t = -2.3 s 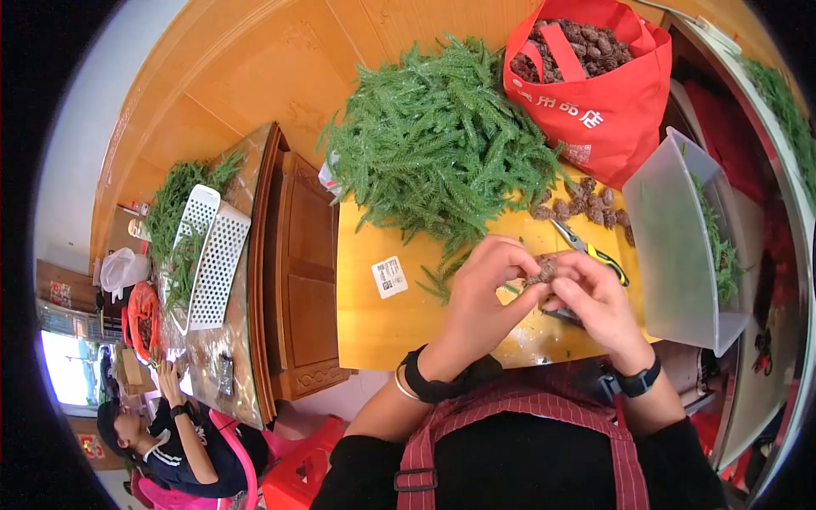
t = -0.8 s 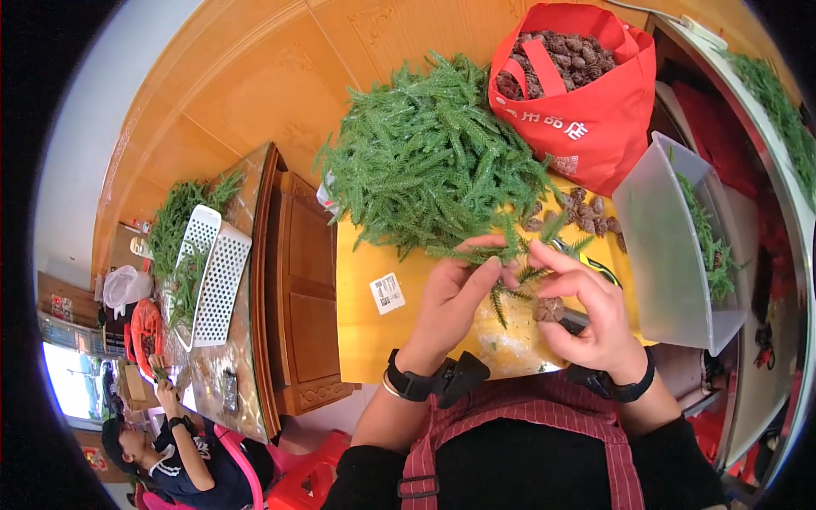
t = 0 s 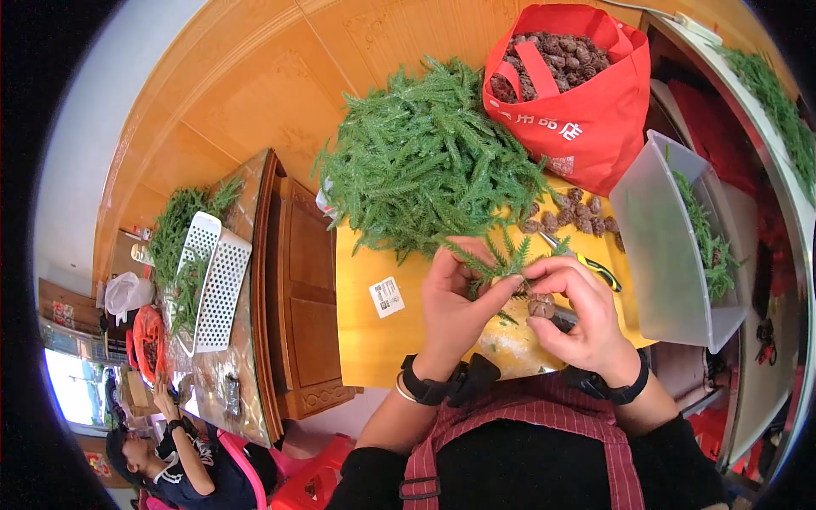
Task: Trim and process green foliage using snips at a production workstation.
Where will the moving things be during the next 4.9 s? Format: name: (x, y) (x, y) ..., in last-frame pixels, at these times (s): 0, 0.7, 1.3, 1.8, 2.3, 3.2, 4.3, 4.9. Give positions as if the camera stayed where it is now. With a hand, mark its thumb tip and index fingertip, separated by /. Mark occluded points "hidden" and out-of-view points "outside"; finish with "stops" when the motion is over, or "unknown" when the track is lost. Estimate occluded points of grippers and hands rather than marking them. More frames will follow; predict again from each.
small brown pine cone: (541, 306) (540, 306) (532, 289) (527, 291) (525, 288) hidden hidden hidden
green fir sprig: (502, 269) (511, 269) (513, 278) (509, 279) (509, 274) (527, 297) (536, 333) (533, 330)
left hand: (514, 282)/(488, 253) (498, 277)/(481, 259) (516, 297)/(505, 283) (510, 294)/(498, 280) (508, 290)/(498, 272) (518, 312)/(511, 301) (527, 352)/(527, 339) (526, 348)/(523, 336)
right hand: (538, 320)/(543, 292) (538, 318)/(540, 293) (531, 307)/(541, 276) (524, 308)/(540, 274) (521, 306)/(535, 275) (581, 267)/(565, 231) (543, 339)/(536, 303) (546, 346)/(558, 324)

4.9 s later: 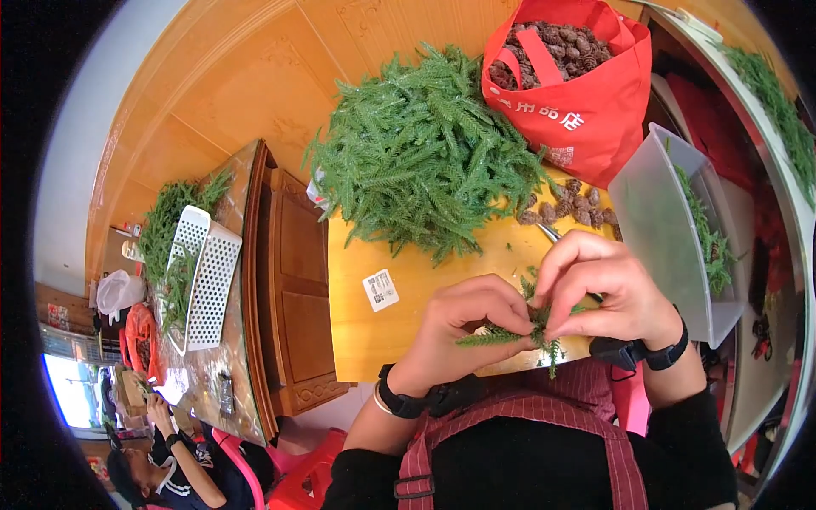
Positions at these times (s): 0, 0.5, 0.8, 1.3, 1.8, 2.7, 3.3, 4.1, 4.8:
green fir sprig: (535, 325) (538, 325) (543, 333) (540, 333) (536, 321) (537, 342) (543, 343) (543, 347) (527, 314)
yellow and black needle-nose pliers: (553, 236) (553, 236) (553, 236) (553, 236) (553, 236) (553, 236) (553, 236) (553, 236) (572, 254)
left hand: (527, 344)/(525, 331) (529, 340)/(527, 327) (534, 350)/(534, 333) (528, 358)/(527, 340) (526, 339)/(528, 327) (545, 354)/(571, 283) (546, 322)/(551, 305) (546, 331)/(550, 315) (516, 314)/(509, 303)
right hand: (549, 342)/(562, 320) (549, 336)/(552, 306) (552, 339)/(552, 319) (552, 334)/(559, 320) (555, 318)/(562, 308) (559, 327)/(566, 316) (565, 331)/(572, 320) (563, 333)/(569, 322) (575, 261)/(579, 239)

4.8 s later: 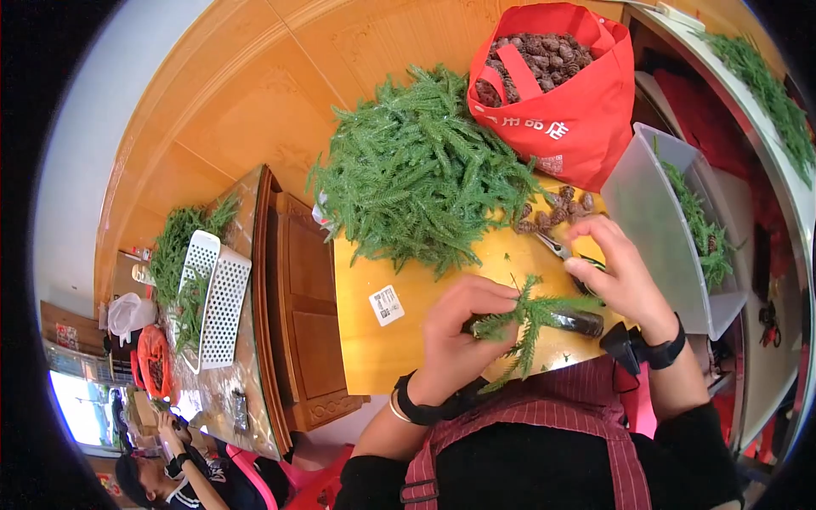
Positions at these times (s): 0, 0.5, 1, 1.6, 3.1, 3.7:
green fir sprig: (525, 319) (507, 322) (493, 336) (495, 326) (480, 275) (480, 292)
yellow and black needle-nose pliers: (569, 259) (573, 260) (574, 301) (565, 303) (564, 288) (565, 287)
left hand: (515, 319)/(507, 309) (488, 311)/(480, 299) (489, 327)/(476, 304) (491, 319)/(480, 307) (489, 287)/(465, 263) (497, 301)/(477, 254)
right hand: (573, 266)/(575, 244) (595, 283)/(599, 276) (597, 330)/(619, 317) (589, 325)/(603, 315) (589, 311)/(609, 308) (586, 320)/(600, 308)

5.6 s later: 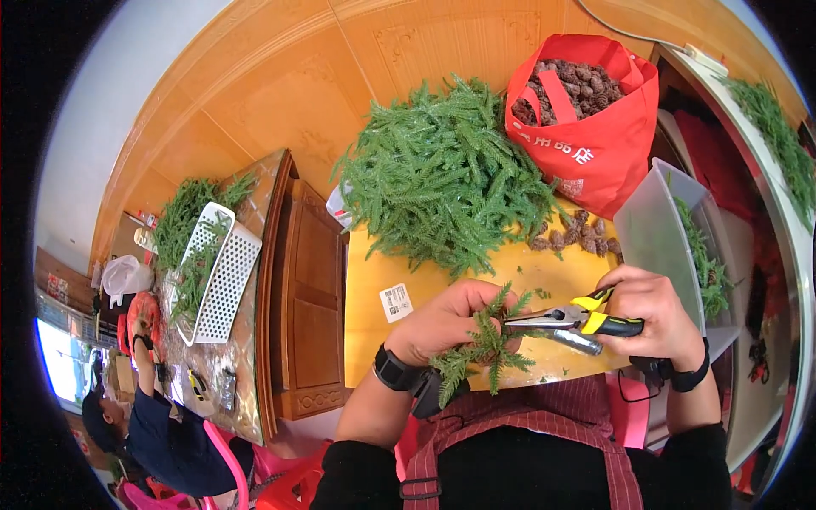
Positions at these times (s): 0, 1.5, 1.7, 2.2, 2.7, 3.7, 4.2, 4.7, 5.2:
green fir sprig: (487, 342) (496, 322) (497, 318) (502, 320) (491, 322) (477, 347) (474, 336) (490, 306) (472, 334)
left hand: (497, 334)/(521, 315) (498, 318)/(480, 297) (497, 312)/(477, 296) (498, 303)/(486, 288) (492, 300)/(475, 291) (485, 318)/(495, 327) (487, 313)/(486, 310) (491, 294)/(490, 278) (485, 303)/(494, 298)
right hand: (602, 340)/(618, 325) (598, 339)/(611, 327) (596, 338)/(607, 325) (590, 342)/(610, 336) (598, 354)/(622, 345) (579, 336)/(600, 325) (586, 331)/(607, 326) (592, 342)/(619, 337) (583, 347)/(605, 334)

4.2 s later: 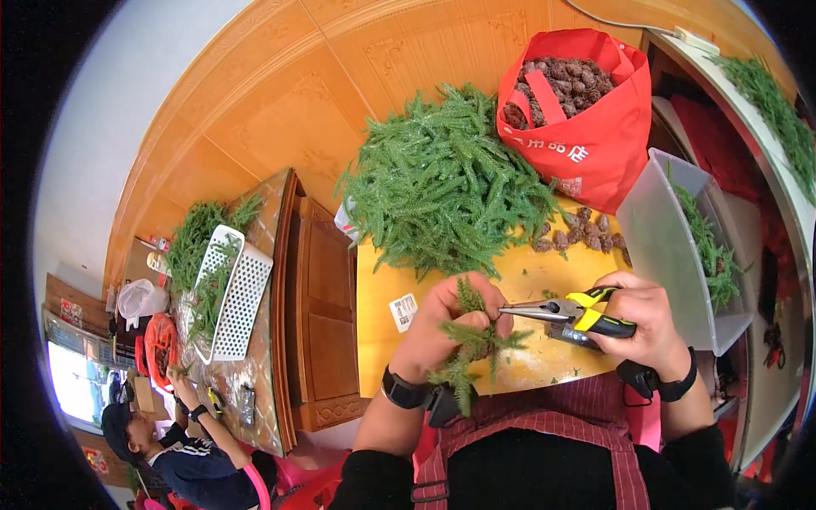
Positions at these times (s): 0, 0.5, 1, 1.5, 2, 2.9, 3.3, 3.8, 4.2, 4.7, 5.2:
green fir sprig: (474, 340) (489, 310) (473, 338) (476, 340) (495, 321) (493, 317) (483, 329) (481, 342) (485, 339) (487, 328) (484, 340)
left hand: (484, 318)/(486, 315) (492, 298)/(487, 284) (484, 308)/(494, 302) (492, 309)/(495, 309) (486, 297)/(486, 284) (490, 302)/(488, 293) (484, 304)/(483, 296) (494, 318)/(494, 324) (500, 313)/(493, 316) (496, 298)/(497, 294) (501, 309)/(497, 320)
right hand: (590, 330)/(611, 324) (596, 341)/(623, 334) (587, 346)/(609, 332) stops

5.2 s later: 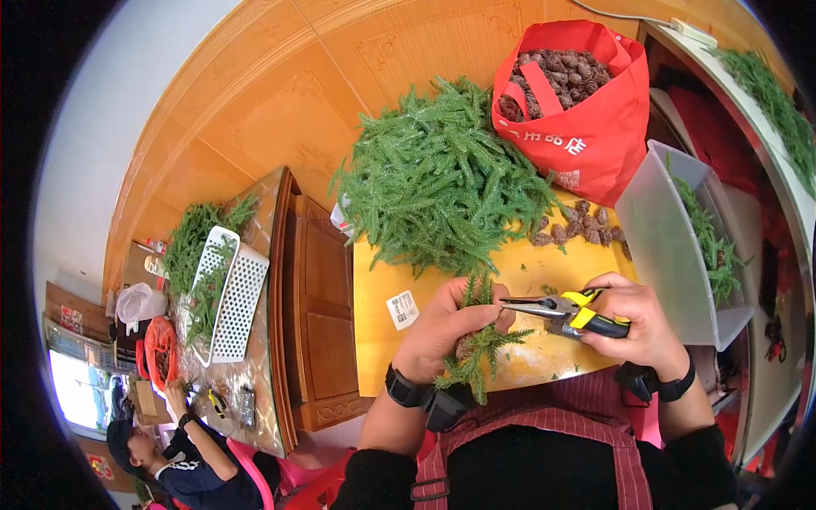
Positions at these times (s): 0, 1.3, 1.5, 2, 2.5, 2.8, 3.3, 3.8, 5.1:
green fir sprig: (481, 340) (510, 314) (510, 313) (510, 312) (507, 300) (503, 306) (503, 306) (489, 301) (489, 308)
yellow and black needle-nose pliers: (573, 310) (579, 302) (580, 301) (581, 303) (579, 320) (576, 340) (577, 359) (591, 290) (561, 308)
left hand: (497, 308)/(494, 320) (508, 316)/(501, 287) (508, 316)/(498, 288) (502, 318)/(492, 296) (489, 307)/(491, 295) (479, 310)/(488, 307) (486, 306)/(494, 297) (480, 302)/(469, 284) (489, 310)/(475, 301)
right hand: (588, 339)/(599, 329) (594, 327)/(613, 324) (593, 326)/(613, 323) (594, 330)/(612, 324) (602, 350)/(612, 349) (604, 362)/(599, 369) (623, 360)/(634, 384) (602, 345)/(620, 330) (581, 336)/(598, 326)

